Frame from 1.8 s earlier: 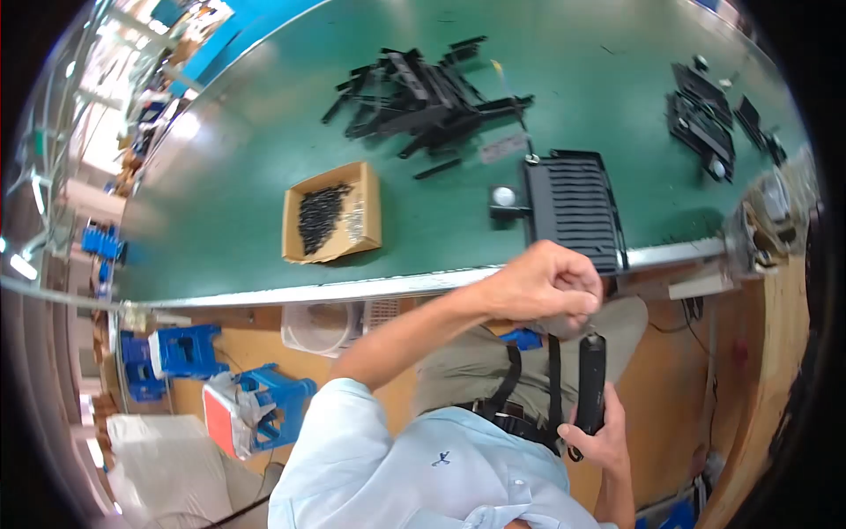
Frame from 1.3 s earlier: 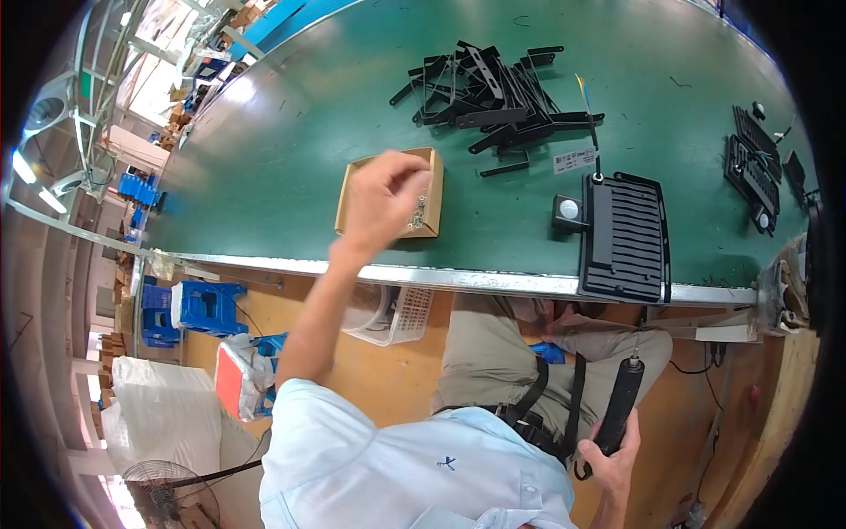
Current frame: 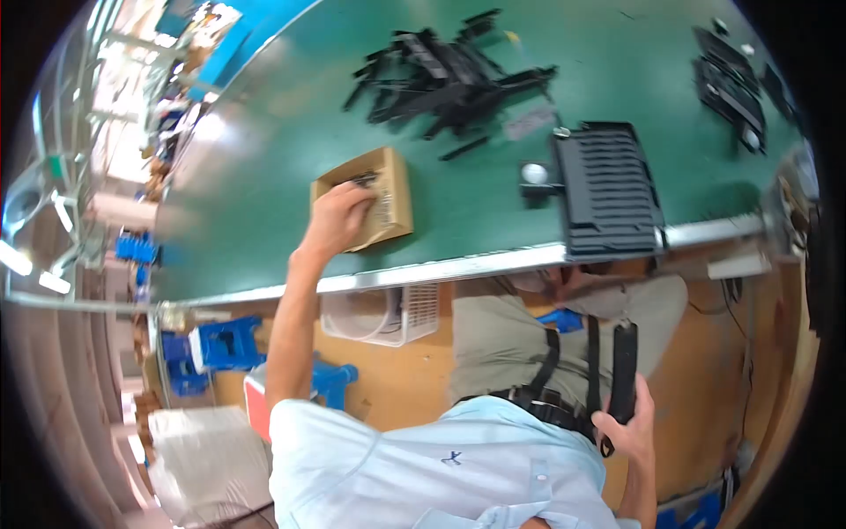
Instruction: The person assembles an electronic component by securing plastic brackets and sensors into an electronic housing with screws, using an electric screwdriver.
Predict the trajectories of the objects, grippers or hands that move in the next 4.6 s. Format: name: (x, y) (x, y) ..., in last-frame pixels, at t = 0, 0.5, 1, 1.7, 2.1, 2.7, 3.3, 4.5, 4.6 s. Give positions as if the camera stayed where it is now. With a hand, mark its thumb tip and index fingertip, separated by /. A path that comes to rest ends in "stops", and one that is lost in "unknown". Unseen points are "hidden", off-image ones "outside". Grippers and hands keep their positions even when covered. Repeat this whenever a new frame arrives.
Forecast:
black electric screwdriver: (623, 374) (619, 372) (617, 372) (618, 357) (620, 353) (619, 347) (616, 346) stops
left hand: (366, 202)/(370, 195) (371, 217)/(370, 208) (366, 205)/(365, 201) (605, 257)/(612, 248) (605, 256)/(613, 249) (613, 252)/(619, 245) (606, 255)/(617, 248) (573, 256)/(601, 234) (578, 258)/(604, 238)
right hand: (594, 417)/(612, 385) (590, 413)/(611, 375) (590, 418)/(612, 372) (594, 401)/(610, 359) (597, 401)/(607, 358) (592, 392)/(615, 342) (590, 391)/(612, 342) (591, 383)/(614, 337) (591, 384)/(614, 339)

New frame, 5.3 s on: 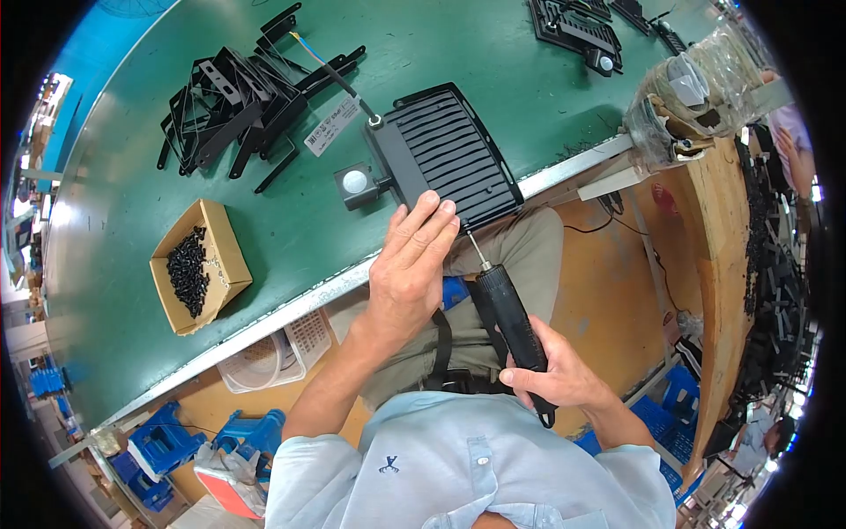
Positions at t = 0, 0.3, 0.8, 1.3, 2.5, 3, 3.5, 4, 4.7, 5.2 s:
black electric screwdriver: (513, 321) (513, 325) (557, 348) (510, 306) (429, 346) (475, 342) (526, 324) (526, 310) hidden hidden
black ribbed floodlight housing with sensor: (444, 157) (444, 157) (441, 219) (79, 417) (55, 409) hidden hidden hidden hidden hidden
black ribbed floodlight housing with sensor: (576, 30) (576, 30) (576, 30) (576, 30) (576, 30) (576, 30) (576, 30) (577, 21) outside (46, 284)
left hand: (435, 248)/(455, 221) (435, 250)/(455, 223) (455, 289)/(453, 271) (113, 400)/(89, 400) (97, 337)/(81, 338) (151, 317)/(131, 307) (556, 37)/(553, 11) (560, 58)/(558, 46) outside unknown
right hand: (501, 377)/(506, 342) (503, 380)/(501, 341) (542, 397)/(559, 338) (519, 369)/(516, 327) (432, 397)/(445, 347) (471, 389)/(476, 342) (516, 362)/(520, 329) (515, 336)/(519, 311) (468, 295)/(481, 278) unknown

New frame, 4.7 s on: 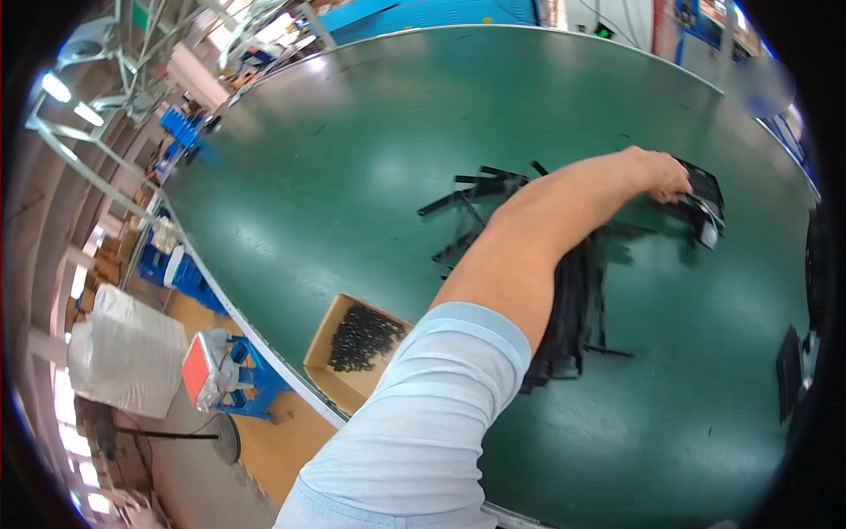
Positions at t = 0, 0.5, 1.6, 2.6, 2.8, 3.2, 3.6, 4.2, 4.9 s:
black ribbed floodlight housing with sensor: (695, 196) (233, 145) hidden hidden hidden hidden hidden hidden hidden
black ribbed floodlight housing with sensor: (789, 373) hidden (789, 385) (661, 475) (601, 485) (559, 504) (585, 488) (575, 494) (575, 494)
black U-shaped bracket: hidden hidden hidden hidden hidden hidden hidden (444, 231) (376, 171)

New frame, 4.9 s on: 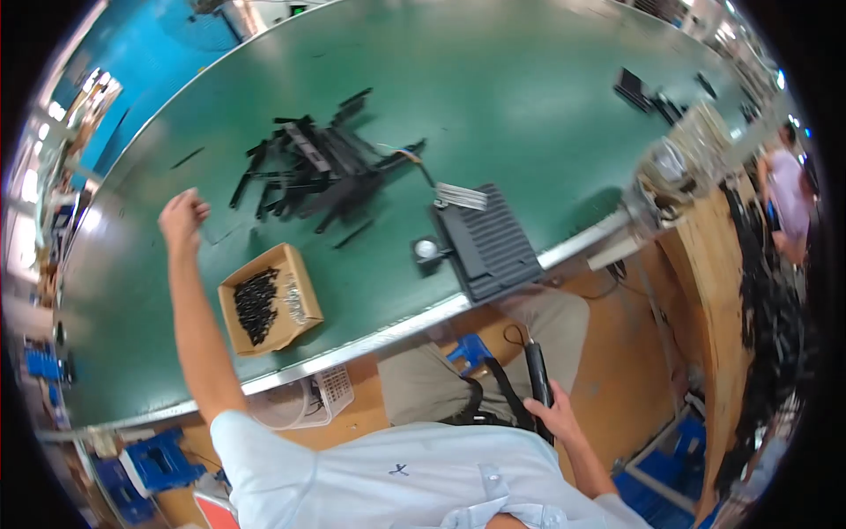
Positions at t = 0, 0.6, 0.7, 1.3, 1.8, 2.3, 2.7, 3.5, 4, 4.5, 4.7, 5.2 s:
black electric screwdriver: (539, 380) (535, 380) (546, 380) (548, 378) (560, 368) (538, 391) (520, 382) (523, 388) (527, 382) (521, 390) (527, 402) (524, 384)
black U-shaped bracket: (189, 205) (523, 145) (545, 182) (519, 221) stops
left hand: (195, 189)/(196, 192) (538, 205)/(575, 204) (548, 227)/(573, 230) (522, 272)/(539, 242) (519, 296)/(530, 245) (440, 326)/(441, 308) (266, 297)/(265, 286) (253, 290)/(257, 283) (460, 316)/(466, 312) (469, 329)/(473, 324) (478, 340)/(477, 337) (488, 339)/(494, 317)
right hand: (524, 402)/(535, 385) (524, 403)/(535, 380) (532, 403)/(540, 387) (536, 401)/(543, 384) (552, 391)/(557, 374) (535, 425)/(536, 397) (518, 418)/(518, 389) (520, 427)/(518, 395) (520, 434)/(518, 379) (522, 438)/(512, 393) (545, 440)/(510, 408) (510, 428)/(517, 382)

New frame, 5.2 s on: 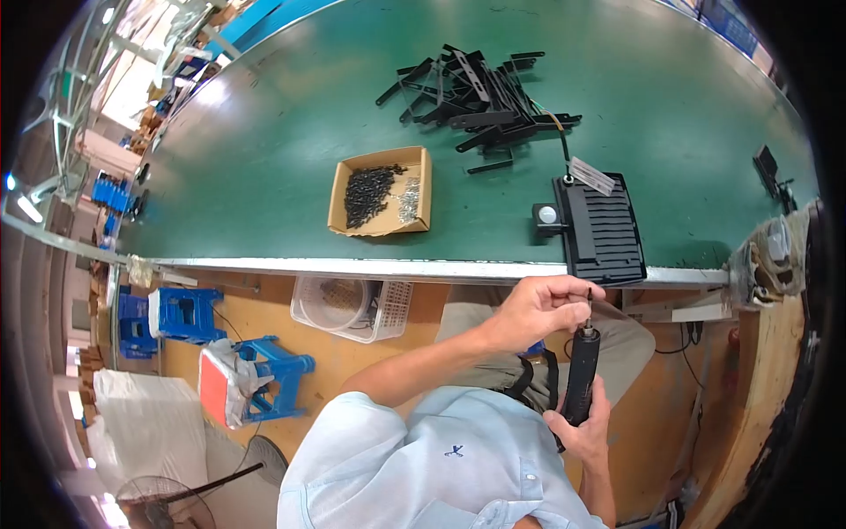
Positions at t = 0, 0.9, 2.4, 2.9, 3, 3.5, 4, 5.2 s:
black electric screwdriver: (579, 380) (586, 394) (605, 366) (603, 361) (603, 362) (598, 366) (597, 364) (613, 361)
left hand: (580, 305)/(592, 290) (389, 193)/(389, 189) (598, 286)/(607, 281) (605, 275)/(613, 271) (604, 276)/(612, 273) (599, 286)/(612, 280) (592, 285)/(606, 272) (591, 290)/(604, 275)
right hand: (544, 417)/(574, 375) (556, 431)/(577, 395) (587, 404)/(593, 369) (583, 400)/(595, 356) (583, 400)/(594, 358) (577, 402)/(588, 365) (577, 398)/(586, 366) (591, 406)/(626, 368)

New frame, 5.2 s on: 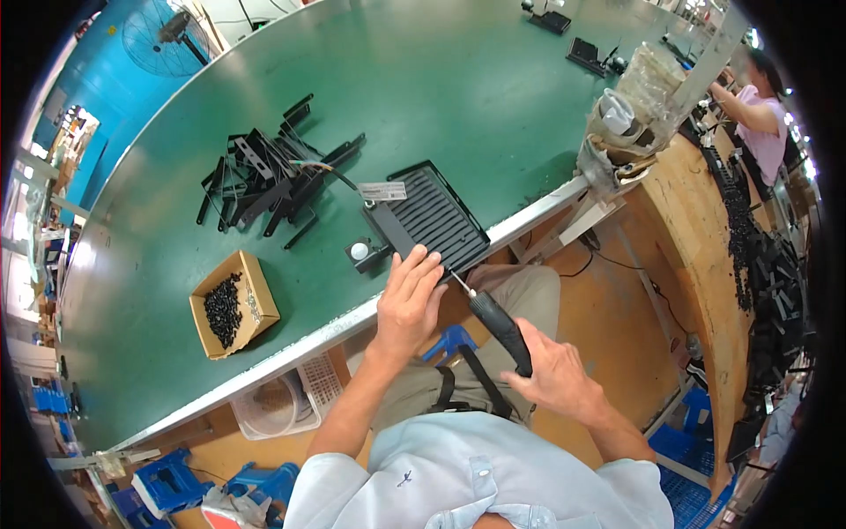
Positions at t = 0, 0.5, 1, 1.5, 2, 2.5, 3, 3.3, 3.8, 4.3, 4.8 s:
black electric screwdriver: (501, 332) (519, 381) (511, 379) (505, 377) (498, 382) (499, 375) stops
black ribbed floodlight housing with sensor: (426, 222) (443, 224) (452, 241) (430, 247) stops
black U-shaped bracket: (461, 200) (482, 237) (466, 273) (387, 246) stops
black U-shaped bracket: hidden hidden hidden (258, 205) (259, 197) (224, 191) (219, 174) (199, 175) (223, 192) (204, 233) hidden
left hand: (439, 287)/(439, 269) (411, 264)/(408, 223) (448, 279)/(485, 226) (373, 289)/(400, 275) (293, 195)/(284, 174) (217, 223)/(218, 222) (216, 201)/(214, 206) (207, 205)/(204, 209) (228, 211)/(235, 214) (216, 288)/(213, 284) (231, 280)/(234, 275)
right hand: (506, 382)/(519, 330) (506, 417)/(511, 388) (498, 409)/(503, 384) (498, 404)/(499, 378) (495, 415)/(496, 386) (494, 405)/(494, 380) (494, 403)/(496, 377) (491, 401)/(493, 377) (491, 399)/(494, 377) (488, 397)/(491, 377) (484, 402)/(488, 380)

